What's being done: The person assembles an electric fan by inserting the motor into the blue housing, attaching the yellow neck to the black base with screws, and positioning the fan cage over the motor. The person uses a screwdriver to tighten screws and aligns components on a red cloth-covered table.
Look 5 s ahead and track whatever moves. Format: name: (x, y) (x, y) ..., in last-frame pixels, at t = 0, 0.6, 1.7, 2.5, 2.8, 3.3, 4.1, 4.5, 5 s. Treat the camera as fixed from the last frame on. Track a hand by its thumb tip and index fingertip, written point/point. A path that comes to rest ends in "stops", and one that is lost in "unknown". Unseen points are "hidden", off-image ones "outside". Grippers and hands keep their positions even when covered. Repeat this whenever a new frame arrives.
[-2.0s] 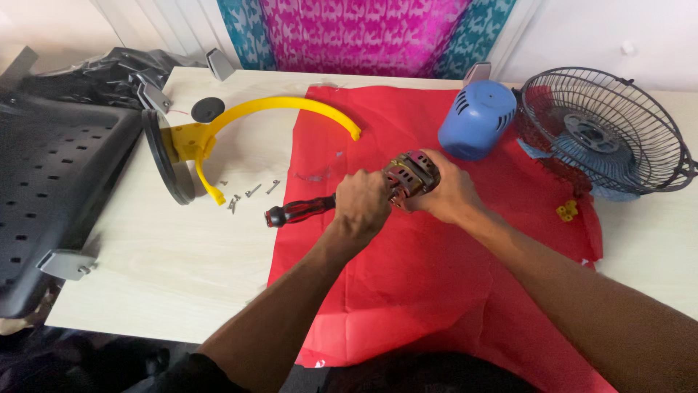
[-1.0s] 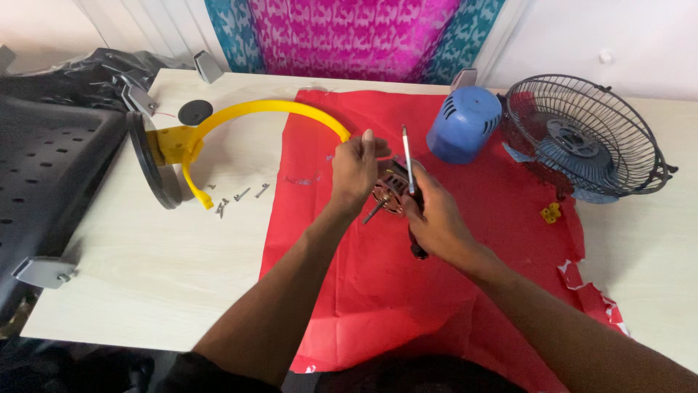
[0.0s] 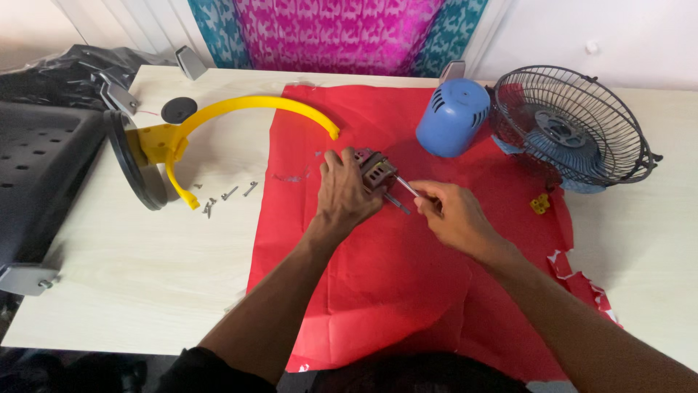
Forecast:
screwdriver with dark red handle: (438, 210) (434, 211) (432, 213) (434, 236) (437, 238) (438, 231) (460, 218) (451, 224) (442, 230)
right hand: (415, 197)/(407, 180) (409, 199)/(402, 185) (406, 199)/(404, 197) (393, 196)/(393, 203) (388, 199)/(393, 205) (389, 190)/(396, 200) (396, 192)/(399, 194) (392, 186)/(400, 196) (396, 188)/(394, 196)

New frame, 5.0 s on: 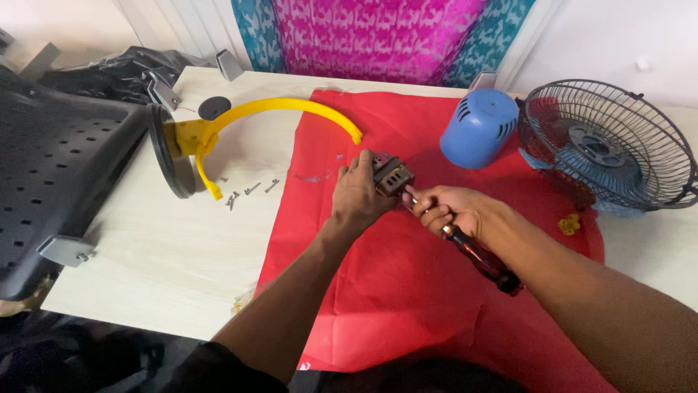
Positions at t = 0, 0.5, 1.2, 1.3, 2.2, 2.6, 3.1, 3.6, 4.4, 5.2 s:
metal fan motor: (389, 176) (381, 175) (384, 180) (382, 178) (405, 178) (420, 175) stops
screwdriver with dark red handle: (457, 237) (448, 215) (374, 236) (372, 235) (357, 214) (361, 240) stops
left hand: (396, 201)/(374, 164) (418, 176)/(412, 164) (387, 200)/(400, 204) (385, 200)/(397, 205) (370, 181)/(375, 176) (391, 207)/(395, 215) stops
right hand: (413, 192)/(410, 199) (427, 144)/(419, 163) (407, 193)/(371, 162) (402, 193)/(374, 164) (402, 194)/(424, 155) (415, 194)/(439, 151) (415, 193)/(436, 150) (415, 193)/(434, 150) (414, 195)/(431, 152) (416, 199)/(410, 167)

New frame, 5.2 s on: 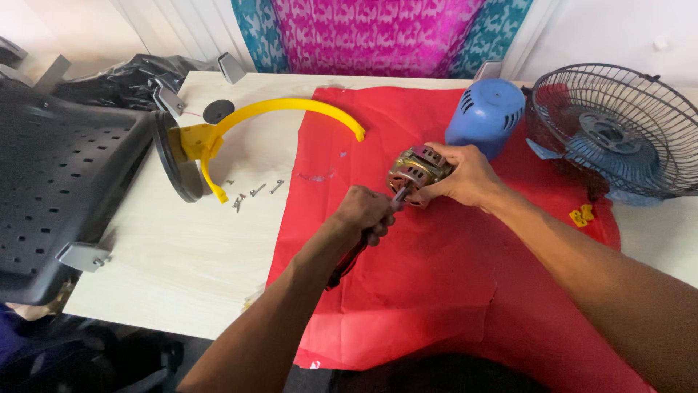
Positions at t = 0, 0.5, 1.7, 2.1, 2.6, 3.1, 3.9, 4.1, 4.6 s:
screwdriver with dark red handle: (362, 240) (364, 243) (346, 235) (365, 250) (396, 199) (392, 203) (453, 179) (475, 194) (473, 205)
left hand: (392, 204)/(397, 213) (398, 210)/(396, 213) (391, 202)/(391, 203) (395, 202)/(404, 204) (399, 201)/(392, 206) (393, 205)/(393, 206) (427, 146)/(408, 113) (419, 218)/(443, 139) (418, 171)/(388, 172)
right hand: (415, 199)/(409, 166) (419, 196)/(416, 156) (415, 200)/(412, 166) (415, 200)/(410, 156) (415, 202)/(412, 161) (413, 208)/(412, 166) (444, 203)/(438, 193) (466, 213)/(472, 211) (475, 220)/(476, 210)

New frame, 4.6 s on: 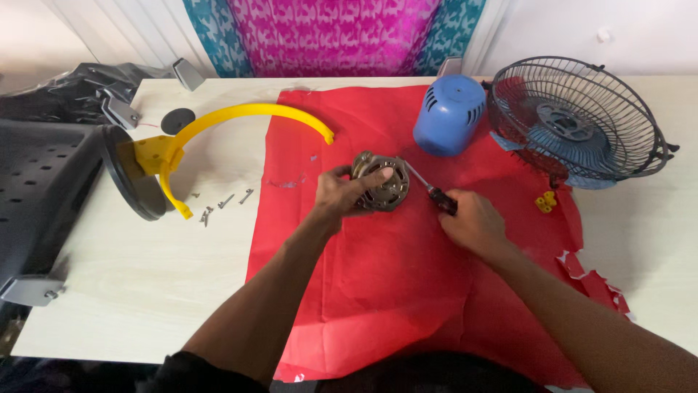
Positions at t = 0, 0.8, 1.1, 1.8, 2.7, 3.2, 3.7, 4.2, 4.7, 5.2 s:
metal fan motor: (381, 182) (386, 204) (394, 205) (432, 190) (446, 148) (409, 136) (391, 170) (383, 177) (382, 177) (382, 184)
screwdriver with dark red handle: (442, 200) (439, 212) (438, 219) stops
blue plastic motor housing: (449, 116) (449, 116) (449, 116) (447, 107) (399, 104) (380, 176) (378, 202) (370, 208) (380, 206) (380, 205)
left hand: (385, 172)/(357, 174) (390, 189)/(383, 215) (351, 186)/(369, 204) (446, 135)/(422, 73) (368, 95)/(380, 107) (347, 161)/(384, 176) (345, 192)/(353, 199) (395, 235)/(373, 150) (402, 218)/(372, 150) (406, 219)/(372, 157)
right hand: (445, 215)/(446, 204) (375, 235)/(384, 174) (392, 209)/(393, 175) (425, 196)/(437, 162) (444, 159)/(461, 118) (390, 159)/(416, 98) (372, 200)/(391, 136) (372, 212)/(383, 149) (371, 210)/(376, 153) (379, 195)/(382, 145)

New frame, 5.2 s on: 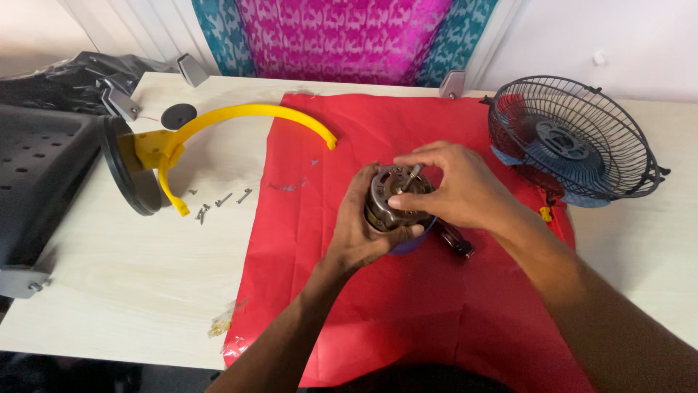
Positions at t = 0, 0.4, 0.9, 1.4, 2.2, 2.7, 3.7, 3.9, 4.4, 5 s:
metal fan motor: (396, 196) (399, 199) (388, 193) (364, 202) (352, 216) (355, 211) (362, 211) (363, 211) stops
blue plastic motor housing: (398, 218) (399, 211) (387, 203) (365, 214) (354, 218) (357, 216) (362, 218) (362, 218) (364, 219) (364, 224)
left hand: (418, 232)/(385, 168) (418, 248)/(375, 160) (407, 235)/(375, 166) (379, 248)/(354, 168) (378, 252)/(346, 180) (379, 257)/(330, 170) (370, 213)/(354, 191) (363, 209)/(347, 190) (372, 227)/(349, 193) (370, 226)/(347, 193)
right hand: (392, 207)/(397, 158) (404, 187)/(406, 179) (393, 183)/(400, 170) (374, 180)/(376, 178) (356, 202)/(360, 195) (374, 224)/(372, 169) (374, 219)/(372, 189) (379, 203)/(380, 199) (380, 212)/(379, 200) (380, 226)/(378, 202)

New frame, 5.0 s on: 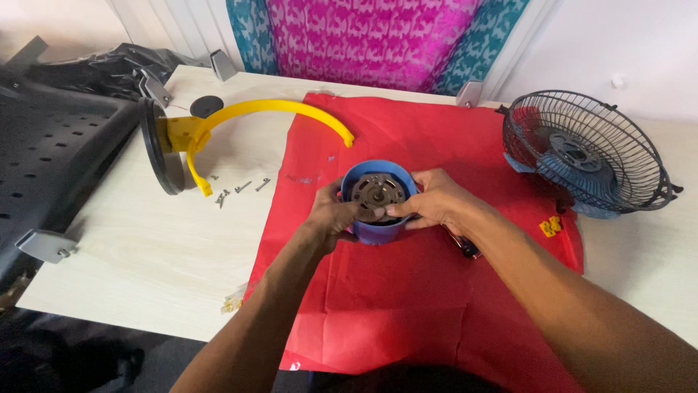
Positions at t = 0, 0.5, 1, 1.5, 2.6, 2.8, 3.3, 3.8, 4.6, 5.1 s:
metal fan motor: (377, 196) (379, 176) (365, 160) (404, 152) (414, 145) (420, 143) (410, 142) stops
screwdriver with dark red handle: (462, 242) (462, 242) (442, 205) (477, 186) (482, 192) stops
blue plastic motor housing: (377, 204) (379, 194) (366, 179) (403, 163) (415, 148) (420, 148) (408, 146) stops
yellow fan neck with black base: (187, 133) (187, 133) (187, 133) (187, 133) (187, 133) (187, 133) (187, 133) (199, 127) (200, 106) (313, 140)
left hand: (382, 211)/(361, 181) (385, 211)/(361, 171) (373, 191)/(350, 160) (405, 188)/(375, 146) (413, 185)/(393, 137) (377, 175)/(352, 136) (285, 147)/(272, 128) (239, 145)/(220, 99) (211, 101)/(206, 94) (299, 126)/(305, 130)
right hand: (391, 212)/(390, 191) (406, 170)/(404, 178) (435, 220)/(442, 204) (472, 199)/(479, 191) (407, 193)/(434, 135) (412, 188)/(441, 136) (408, 204)/(412, 202) (386, 217)/(390, 212) (378, 213)/(381, 210) (374, 150)/(361, 163)

